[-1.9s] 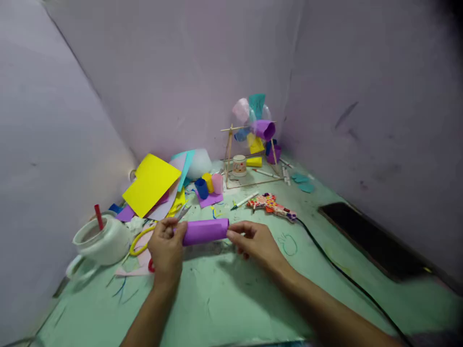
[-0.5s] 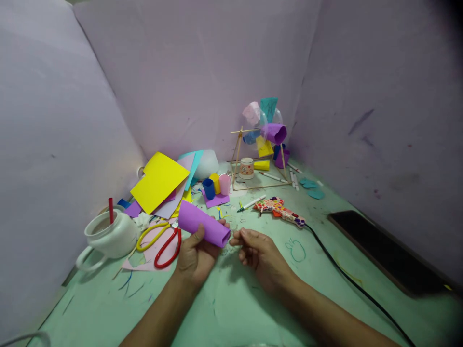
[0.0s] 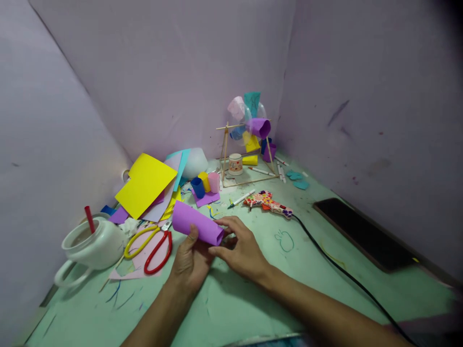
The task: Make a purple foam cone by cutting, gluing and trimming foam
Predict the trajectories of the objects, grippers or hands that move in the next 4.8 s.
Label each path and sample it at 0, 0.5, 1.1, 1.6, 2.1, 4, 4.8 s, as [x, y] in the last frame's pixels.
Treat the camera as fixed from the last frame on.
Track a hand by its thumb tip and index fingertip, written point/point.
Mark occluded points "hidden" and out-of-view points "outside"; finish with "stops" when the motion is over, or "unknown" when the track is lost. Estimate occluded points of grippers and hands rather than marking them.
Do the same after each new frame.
rolled purple foam cone: [198, 224] [206, 264] [229, 258] [232, 262] [234, 257] [244, 254] [244, 231]
red and yellow handled scissors: [154, 242] [154, 242] [154, 242] [154, 242] [154, 242] [159, 236] [195, 218]
left hand: [202, 220]/[209, 220] [201, 252]/[204, 226] [230, 255]/[229, 243] [222, 244]/[219, 256] [233, 253]/[230, 268] [152, 243]/[152, 227] [199, 226]/[202, 216]
right hand: [210, 253]/[211, 225] [229, 252]/[214, 229] [220, 247]/[216, 237] [221, 237]/[217, 242] [226, 231]/[228, 243] [232, 233]/[235, 241] [236, 212]/[236, 218]

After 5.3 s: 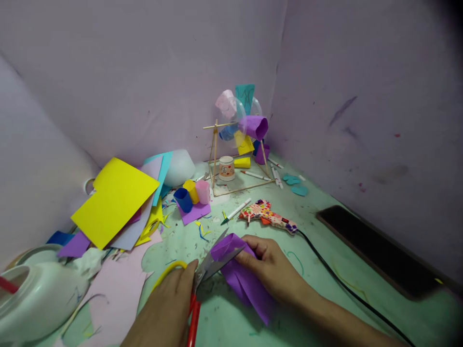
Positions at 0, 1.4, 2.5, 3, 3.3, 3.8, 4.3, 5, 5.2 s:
rolled purple foam cone: [244, 278] [246, 281] [245, 282] [247, 282] [241, 294] [238, 317] [245, 300] stops
red and yellow handled scissors: [197, 280] [197, 281] [196, 294] [173, 272] [180, 275] [187, 299] [192, 293] [196, 288] [197, 287]
left hand: [189, 311]/[200, 265] [181, 300]/[199, 268] [197, 268]/[207, 265] [182, 269]/[185, 271] [202, 274]/[195, 266] [209, 286]/[203, 276] unknown
right hand: [229, 251]/[230, 260] [232, 258]/[236, 265] [230, 258]/[236, 266] [232, 255]/[232, 261] [229, 269]/[223, 271] [216, 295]/[224, 294] [227, 273]/[226, 272] [235, 276]/[227, 274] [234, 275]/[227, 272]

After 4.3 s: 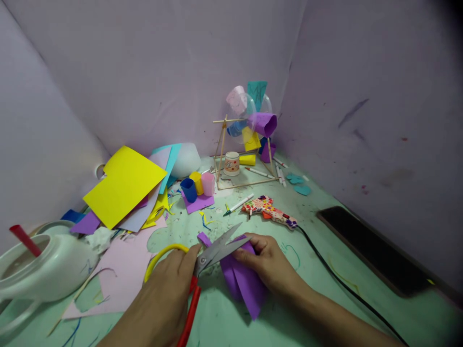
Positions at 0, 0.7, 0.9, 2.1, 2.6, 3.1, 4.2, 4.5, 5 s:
rolled purple foam cone: [244, 280] [246, 280] [245, 280] [244, 278] [245, 277] [243, 281] [215, 265] [209, 250] [221, 269]
red and yellow handled scissors: [197, 268] [198, 267] [199, 267] [198, 272] [147, 251] [148, 253] [138, 265] stops
right hand: [229, 256]/[228, 255] [236, 259]/[229, 257] [235, 257]/[228, 254] [230, 253]/[231, 254] [232, 248]/[230, 252] [230, 250]/[230, 256] [247, 244]/[227, 225] [241, 259]/[238, 217] [243, 268]/[227, 259]

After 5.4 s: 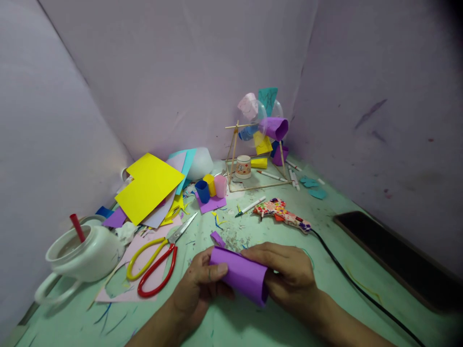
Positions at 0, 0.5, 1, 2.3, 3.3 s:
rolled purple foam cone: [239, 275] [253, 255] [253, 266] [239, 284] [241, 297]
left hand: [227, 264]/[233, 258] [227, 262]/[230, 241] [241, 309]/[223, 239] [241, 295]/[242, 253] [242, 293]/[246, 266]
right hand: [259, 261]/[242, 260] [260, 250]/[251, 247] [251, 252]/[237, 263] [243, 271]/[225, 270] [247, 277]/[239, 276]

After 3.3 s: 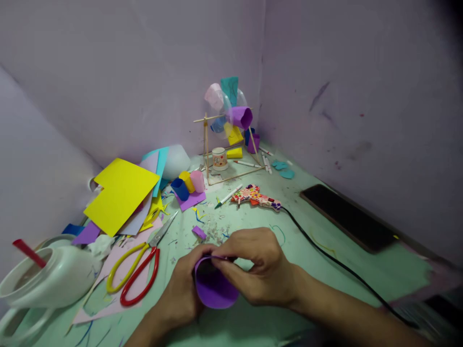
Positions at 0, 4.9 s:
purple foam sheet with cutouts: [87, 234] [217, 260]
right hand: [215, 264]/[208, 265] [259, 260]/[261, 247]

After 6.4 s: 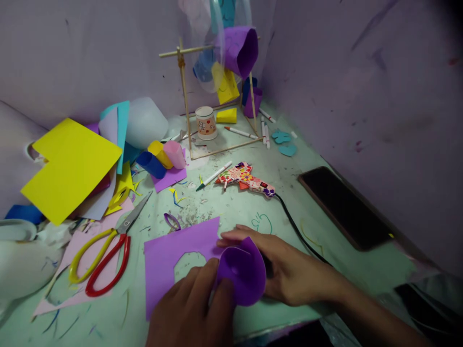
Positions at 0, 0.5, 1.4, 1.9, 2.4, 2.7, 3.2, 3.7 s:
rolled purple foam cone: [242, 273] [241, 270] [249, 269] [249, 262] [256, 269] [259, 248] [242, 244] [226, 245]
left hand: [213, 294]/[229, 279] [224, 290]/[229, 270] [234, 254]/[246, 262] unknown
right hand: [244, 299]/[219, 242] [241, 281]/[225, 260] [252, 274]/[230, 243] [256, 278]/[236, 242] [252, 269]/[234, 242] [242, 266]/[240, 258] [234, 291]/[231, 229] [222, 269]/[219, 239]

